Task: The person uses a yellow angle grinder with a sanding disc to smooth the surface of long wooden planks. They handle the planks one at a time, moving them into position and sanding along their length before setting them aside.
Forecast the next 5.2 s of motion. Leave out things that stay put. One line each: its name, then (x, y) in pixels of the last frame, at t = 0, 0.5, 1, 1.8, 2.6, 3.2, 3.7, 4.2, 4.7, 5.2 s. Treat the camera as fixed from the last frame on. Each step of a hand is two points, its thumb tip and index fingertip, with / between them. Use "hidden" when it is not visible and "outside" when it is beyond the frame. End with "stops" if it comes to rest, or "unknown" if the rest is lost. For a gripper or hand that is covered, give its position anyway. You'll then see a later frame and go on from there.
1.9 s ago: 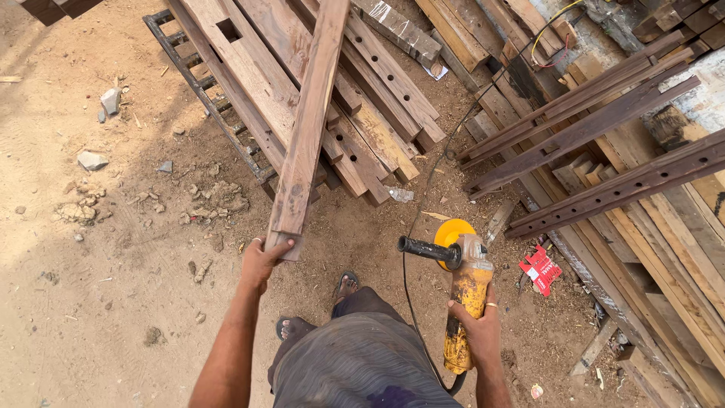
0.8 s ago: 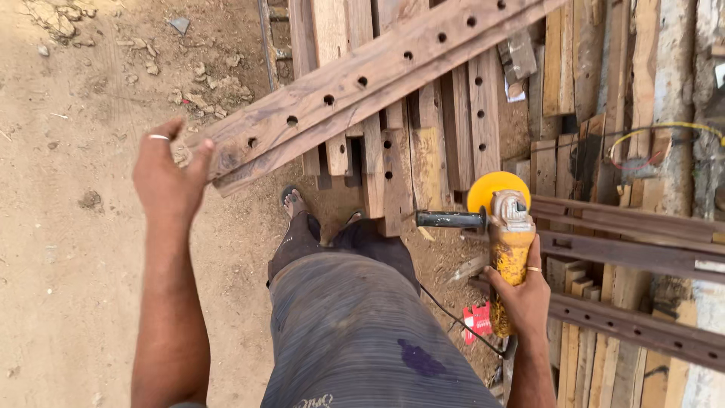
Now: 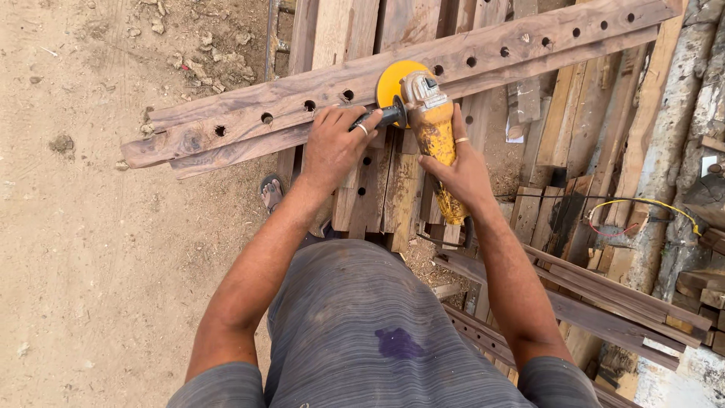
yellow angle grinder: (433, 130) (445, 153) (391, 147) (357, 146) (249, 163) (362, 157) (191, 174) (209, 173) (237, 164) (347, 136)
left hand: (375, 141)/(379, 119) (386, 161)/(390, 138) (337, 169)/(338, 147) (306, 175)/(304, 152) (214, 206)/(197, 187) (308, 174)/(305, 152) (168, 220)/(147, 202) (179, 216)/(159, 198) (204, 207)/(186, 186) (298, 167)/(294, 143)
right hand: (423, 166)/(462, 109) (433, 186)/(473, 128) (389, 182)/(414, 114) (366, 180)/(385, 112) (272, 197)/(262, 123) (359, 190)/(383, 119) (224, 205)/(192, 129) (222, 206)/(212, 128) (243, 193)/(241, 123) (345, 163)/(364, 103)

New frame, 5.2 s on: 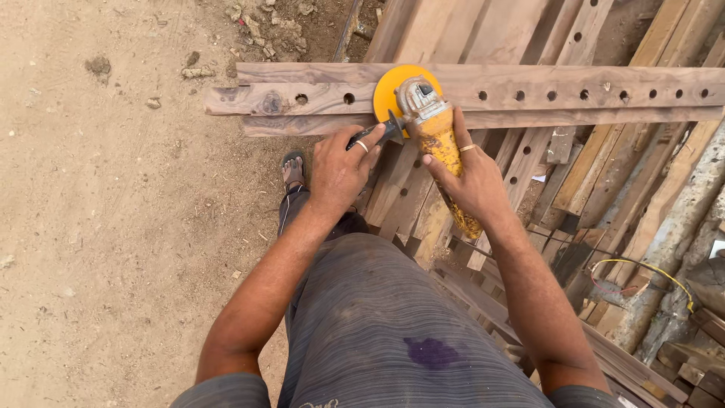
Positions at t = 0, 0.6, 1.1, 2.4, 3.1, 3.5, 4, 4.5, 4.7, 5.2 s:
yellow angle grinder: (435, 135) (532, 140) (584, 151) (621, 135) (561, 143) (516, 149) (445, 144) (381, 139) (351, 138) (280, 140)
left hand: (376, 152)/(381, 128) (471, 143)/(484, 122) (534, 133)/(552, 118) (584, 96)/(617, 94) (516, 121)/(545, 106) (459, 130)/(494, 115) (380, 134)/(411, 115) (312, 143)/(337, 116) (281, 147)/(305, 120) (207, 158)/(228, 129)
right hand: (426, 161)/(461, 107) (519, 158)/(561, 113) (575, 160)/(620, 130) (612, 133)/(643, 130) (550, 152)/(593, 131) (505, 159)/(549, 129) (434, 160)/(479, 121) (371, 159)/(413, 110) (343, 160)/(383, 107) (277, 165)/(310, 103)

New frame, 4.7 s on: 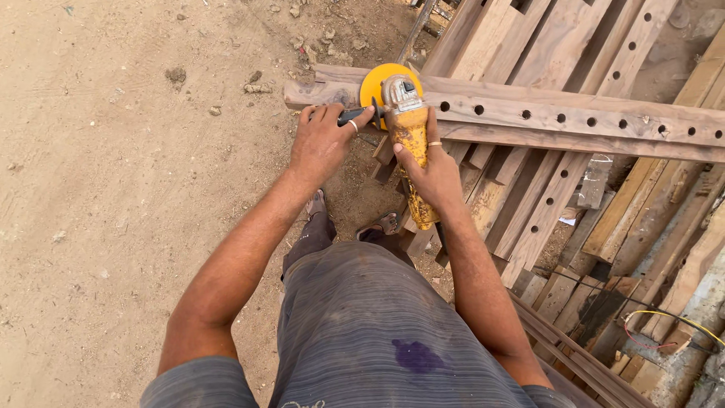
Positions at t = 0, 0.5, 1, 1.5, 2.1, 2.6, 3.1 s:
yellow angle grinder: (408, 131) (347, 126) (293, 128) (343, 149) (355, 143) (364, 138) (407, 141)
left hand: (345, 134)/(371, 111) (282, 134)/(306, 110) (232, 148)/(248, 123) (274, 160)/(296, 139) (291, 158)/(312, 132) (308, 145)/(328, 120) (341, 146)/(357, 118)
right hand: (399, 150)/(440, 107) (341, 146)/(377, 96) (289, 151)/(315, 93) (335, 173)/(365, 123) (355, 157)/(379, 118) (364, 149)/(390, 113) (395, 149)/(424, 117)

